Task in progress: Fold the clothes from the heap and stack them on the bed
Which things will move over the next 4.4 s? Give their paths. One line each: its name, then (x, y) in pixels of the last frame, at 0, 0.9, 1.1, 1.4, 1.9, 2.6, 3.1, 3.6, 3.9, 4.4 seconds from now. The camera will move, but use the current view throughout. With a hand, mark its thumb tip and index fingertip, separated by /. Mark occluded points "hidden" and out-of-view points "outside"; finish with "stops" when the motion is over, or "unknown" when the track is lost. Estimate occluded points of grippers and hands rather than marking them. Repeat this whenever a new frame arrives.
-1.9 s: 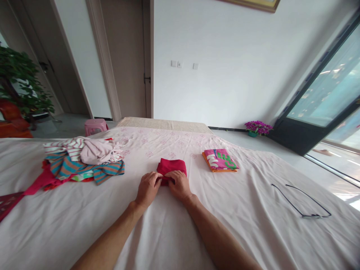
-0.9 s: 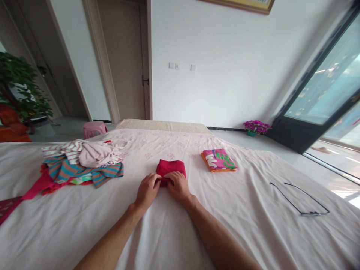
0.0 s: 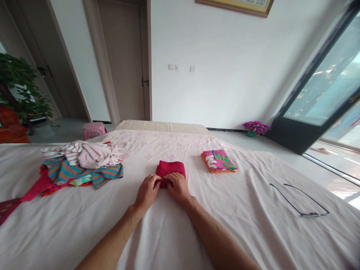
red folded garment: (170, 171) (170, 171) (170, 171) (171, 175) (172, 175) (170, 175) (171, 177) (156, 180) (158, 185) (166, 179)
left hand: (159, 182)/(162, 181) (159, 183)/(161, 183) (160, 179)/(159, 183) (164, 169)/(166, 172) (168, 173)/(167, 166) (149, 171)/(152, 167) (158, 175)/(163, 171) (161, 177)/(159, 169) (153, 178)/(155, 173) (146, 183)/(160, 177)
right hand: (170, 184)/(164, 179) (170, 184)/(163, 180) (169, 182)/(164, 180) (179, 170)/(175, 164) (174, 179)/(174, 168) (178, 171)/(182, 171) (175, 172)/(176, 171) (163, 183)/(158, 176) (173, 184)/(176, 158) (184, 181)/(173, 177)

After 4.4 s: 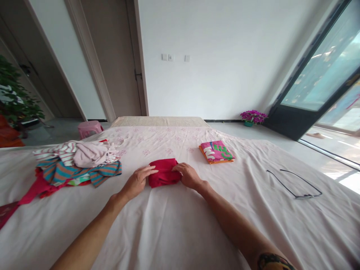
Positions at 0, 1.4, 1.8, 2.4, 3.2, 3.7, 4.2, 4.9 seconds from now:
left hand: (144, 178)/(158, 171) (146, 187)/(149, 185) (146, 188)/(149, 187) (153, 185)/(157, 178) (158, 184)/(161, 180) (156, 182)/(162, 179) (154, 186)/(162, 183) (163, 177)/(163, 166)
right hand: (183, 174)/(171, 170) (154, 186)/(154, 182) (154, 183)/(154, 180) (175, 182)/(169, 176) (173, 183)/(172, 178) (175, 176)/(173, 176) (183, 182)/(174, 181) (169, 176)/(167, 165)

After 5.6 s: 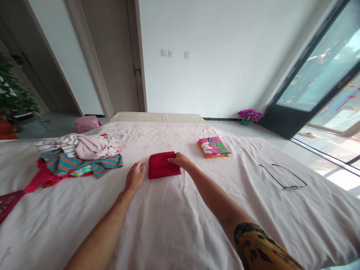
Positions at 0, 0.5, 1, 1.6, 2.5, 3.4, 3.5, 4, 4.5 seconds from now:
red folded garment: (164, 165) (161, 166) (178, 155) (213, 140) (213, 145) (218, 144) (215, 145) stops
pale pink butterfly T-shirt: (93, 146) (93, 146) (93, 146) (93, 146) (93, 146) (93, 146) (93, 146) (94, 144) (158, 166)
left hand: (144, 168)/(146, 161) (145, 168)/(148, 163) (146, 169)/(148, 164) (147, 168)/(149, 165) (147, 168)/(149, 166) (142, 166)/(146, 161) (137, 164)/(139, 157) (101, 149)/(100, 148) (144, 170)/(147, 167)
right hand: (168, 160)/(174, 160) (170, 161)/(173, 158) (185, 148)/(185, 144) (218, 132)/(218, 131) (221, 138)/(223, 136) (204, 140)/(203, 135) (195, 150)/(192, 145) (187, 165)/(183, 161) (189, 163)/(186, 161)

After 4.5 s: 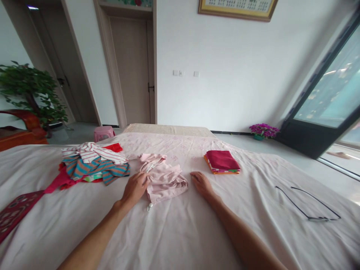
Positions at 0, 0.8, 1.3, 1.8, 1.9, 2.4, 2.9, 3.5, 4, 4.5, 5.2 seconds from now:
pale pink butterfly T-shirt: (162, 178) (162, 178) (162, 178) (162, 178) (162, 178) (162, 178) (162, 177) (162, 179) (150, 183) (162, 146) (161, 171)
left hand: (148, 181)/(151, 178) (143, 181)/(143, 176) (142, 181)/(142, 178) (142, 182)/(142, 177) (142, 182)/(142, 177) (143, 183)/(143, 177) (143, 181)/(142, 184) (134, 169)/(137, 170) (104, 150)/(112, 148) (119, 114)/(118, 117) unknown
right hand: (194, 177)/(191, 175) (194, 181)/(190, 178) (195, 181)/(191, 178) (194, 180)/(190, 178) (193, 180)/(190, 178) (193, 179)/(190, 177) (186, 181)/(186, 181) (190, 169)/(189, 174) (181, 196)/(182, 196) (197, 129)/(198, 131) (212, 188)/(204, 191)

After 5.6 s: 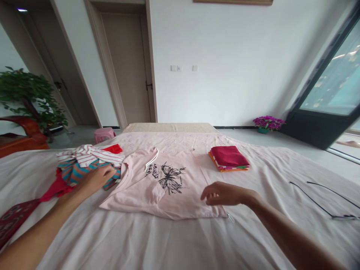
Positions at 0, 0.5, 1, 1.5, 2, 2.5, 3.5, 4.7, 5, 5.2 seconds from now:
pale pink butterfly T-shirt: (166, 184) (166, 184) (166, 184) (167, 182) (166, 184) (166, 184) (165, 185) (157, 172) (155, 172) (157, 180)
heap of striped and red clothes: (85, 165) (81, 165) (73, 166) (75, 168) stops
right hand: (209, 200)/(202, 200) (189, 181)/(185, 171) (189, 180)/(186, 171) (191, 179)/(187, 171) (191, 179)/(188, 172) (192, 179)/(188, 171) (221, 218)/(213, 215) (204, 187)/(195, 185) (208, 182)/(199, 183) (215, 192)/(205, 194)

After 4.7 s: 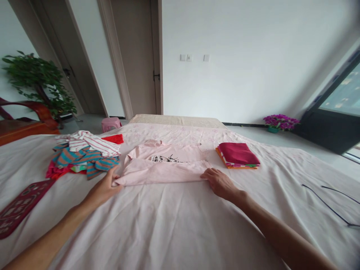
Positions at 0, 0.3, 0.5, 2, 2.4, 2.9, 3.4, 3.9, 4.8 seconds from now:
pale pink butterfly T-shirt: (164, 164) (162, 163) (164, 171) (171, 173) (171, 174) (171, 174) (170, 174) stops
right hand: (211, 182)/(202, 180) (216, 177)/(206, 178) (223, 188)/(213, 189) (198, 173)/(193, 173) (197, 173)/(193, 173) (197, 173)/(193, 173) (197, 173)/(193, 173) (195, 171)/(196, 172) (195, 174)/(193, 164)

